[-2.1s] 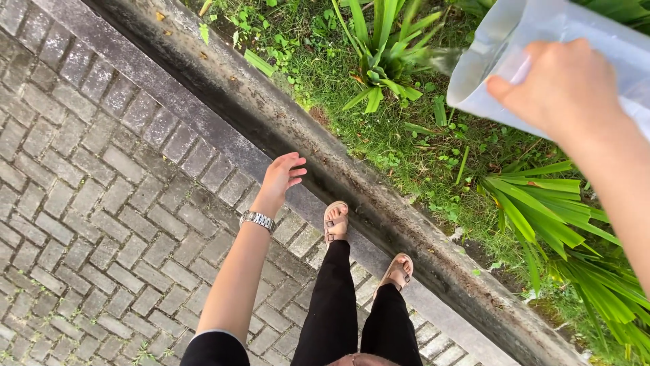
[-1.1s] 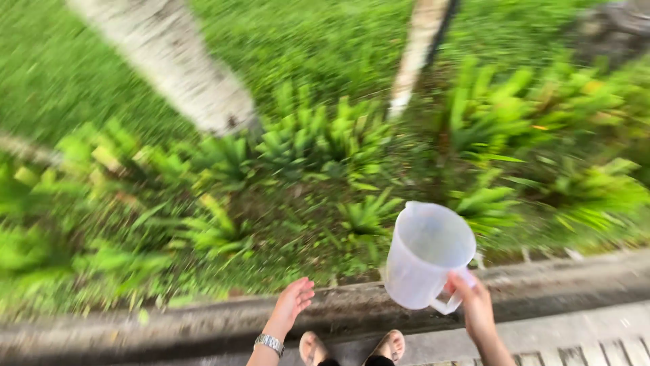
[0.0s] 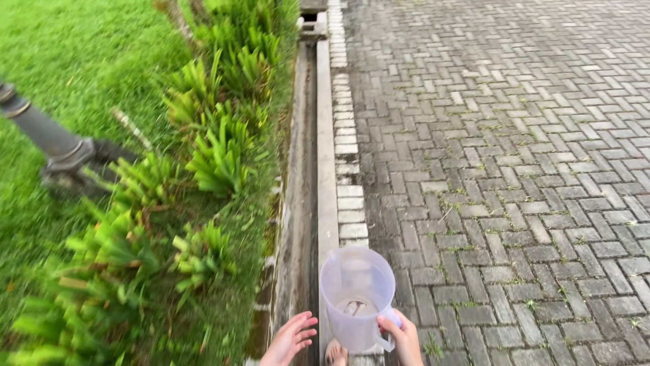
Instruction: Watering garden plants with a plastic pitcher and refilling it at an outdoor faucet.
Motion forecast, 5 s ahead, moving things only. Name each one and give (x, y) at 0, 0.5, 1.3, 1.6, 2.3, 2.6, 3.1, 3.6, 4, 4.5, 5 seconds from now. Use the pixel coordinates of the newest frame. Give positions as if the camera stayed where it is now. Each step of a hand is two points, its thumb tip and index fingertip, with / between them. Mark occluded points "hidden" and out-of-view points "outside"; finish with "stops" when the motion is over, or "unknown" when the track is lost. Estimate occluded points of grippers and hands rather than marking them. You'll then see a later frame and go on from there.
translucent plastic pitcher: (357, 299) (375, 195) (378, 46) (375, 16) outside outside outside outside outside outside outside
left hand: (301, 317)/(309, 312) (345, 187)/(348, 191) (360, 47)/(359, 53) (359, 16)/(358, 23) outside outside outside outside outside outside outside
right hand: (382, 318)/(380, 317) (395, 206)/(392, 207) (395, 46)/(393, 50) (390, 13)/(390, 17) outside outside outside outside outside outside outside

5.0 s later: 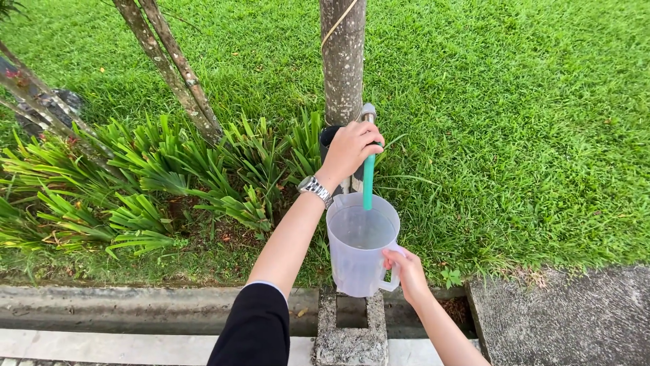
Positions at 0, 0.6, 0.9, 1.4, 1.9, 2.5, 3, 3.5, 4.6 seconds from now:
translucent plastic pitcher: (363, 244) (357, 244) (357, 250) (358, 256) stops
left hand: (381, 150)/(378, 146) (391, 145)/(382, 142) (390, 144)/(380, 142) (392, 143)/(382, 140) (393, 141)/(383, 139) (394, 143)/(383, 139) (394, 143)/(384, 139) (395, 144)/(384, 139) (389, 151)/(389, 139)
right hand: (387, 252)/(393, 262) (374, 255)/(376, 256) (376, 255)/(377, 259) (376, 258)/(380, 267) (379, 257)/(382, 263) stops

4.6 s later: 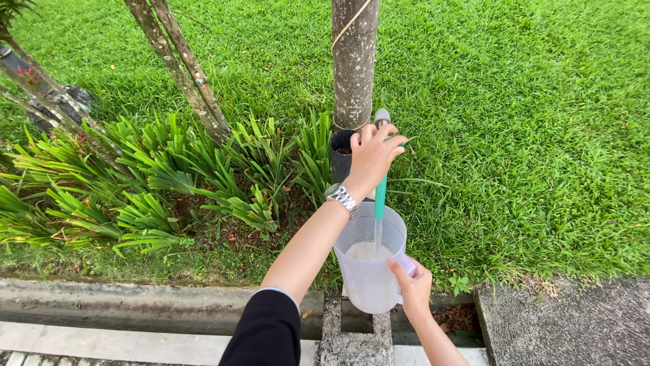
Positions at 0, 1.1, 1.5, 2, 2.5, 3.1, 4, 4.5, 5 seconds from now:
left hand: (403, 153)/(403, 141) (341, 249)/(339, 262) (342, 249)/(338, 264) (347, 257)/(342, 270) (349, 259)/(343, 271) (352, 261)/(345, 270) (342, 216)/(335, 212) (381, 179)/(381, 148) (398, 169)/(402, 145)
right hand: (391, 262)/(391, 263) (395, 274)/(394, 265) (397, 274)/(396, 276) (400, 268)/(405, 285) (405, 272)/(408, 285) (407, 273)/(413, 288) (407, 270)/(410, 281) (404, 272)/(406, 281) (401, 270)/(403, 279)

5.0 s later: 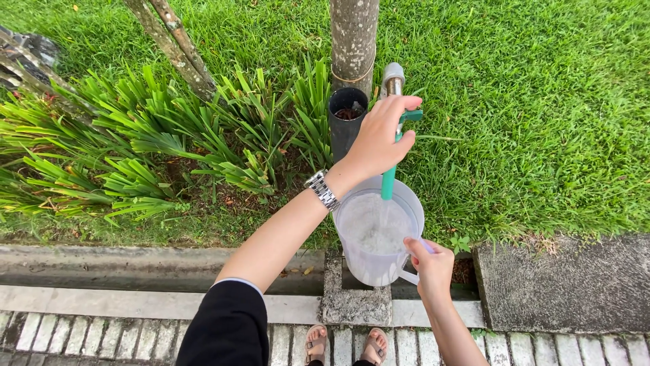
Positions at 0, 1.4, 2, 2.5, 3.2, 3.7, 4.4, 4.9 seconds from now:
translucent plastic pitcher: (379, 230) (377, 233) (380, 232) (384, 240) (378, 269) (345, 297) outside outside
left hand: (410, 133)/(417, 102) (435, 137)/(421, 113) (432, 136)/(420, 131) (420, 118)/(410, 138) (339, 275)/(356, 297) (310, 315)/(326, 328) outside outside
right hand: (408, 241)/(409, 250) (403, 243)/(407, 254) (407, 244)/(409, 255) (412, 254)/(415, 268) (412, 290)/(414, 298) (383, 317)/(383, 315) outside outside

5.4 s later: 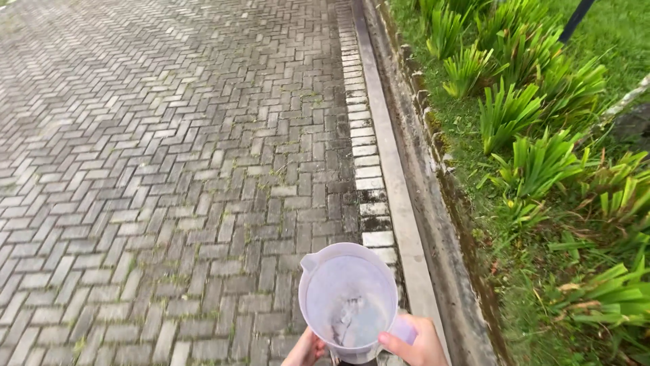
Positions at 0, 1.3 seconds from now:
translucent plastic pitcher: (348, 301) (346, 48)
left hand: (315, 315)/(329, 325) (324, 73)/(325, 77)
right hand: (386, 335)/(383, 324) (355, 32)/(355, 36)

